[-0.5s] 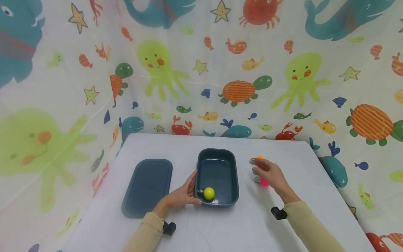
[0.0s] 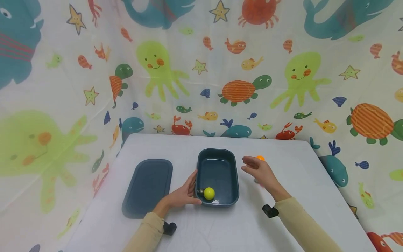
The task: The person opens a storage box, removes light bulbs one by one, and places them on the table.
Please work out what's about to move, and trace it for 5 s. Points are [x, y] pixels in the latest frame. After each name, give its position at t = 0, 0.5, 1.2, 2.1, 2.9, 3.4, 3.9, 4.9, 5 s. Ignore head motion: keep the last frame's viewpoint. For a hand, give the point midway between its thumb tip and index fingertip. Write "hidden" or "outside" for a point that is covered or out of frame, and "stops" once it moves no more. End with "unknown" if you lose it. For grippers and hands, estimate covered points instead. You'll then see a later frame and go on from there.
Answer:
yellow light bulb: [208, 193] [208, 193] [208, 193] [208, 193] [208, 193] [210, 197] [209, 195] [224, 186] [225, 184]
right hand: [239, 163] [233, 163] [224, 167] [212, 182] [207, 192] [206, 196] [205, 196] [220, 185] [222, 184]

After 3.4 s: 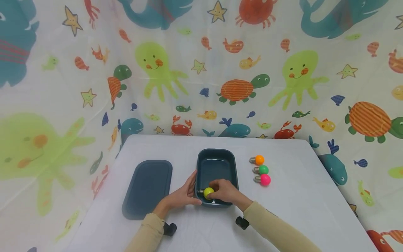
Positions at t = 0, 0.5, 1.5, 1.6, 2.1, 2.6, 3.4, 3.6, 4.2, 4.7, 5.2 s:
yellow light bulb: [208, 193] [207, 192] [221, 183] [223, 181] [237, 175] [250, 176] [259, 182] [261, 187] [265, 190] stops
right hand: [204, 192] [204, 192] [218, 182] [220, 180] [235, 174] [248, 175] [256, 182] [257, 186] [261, 191] stops

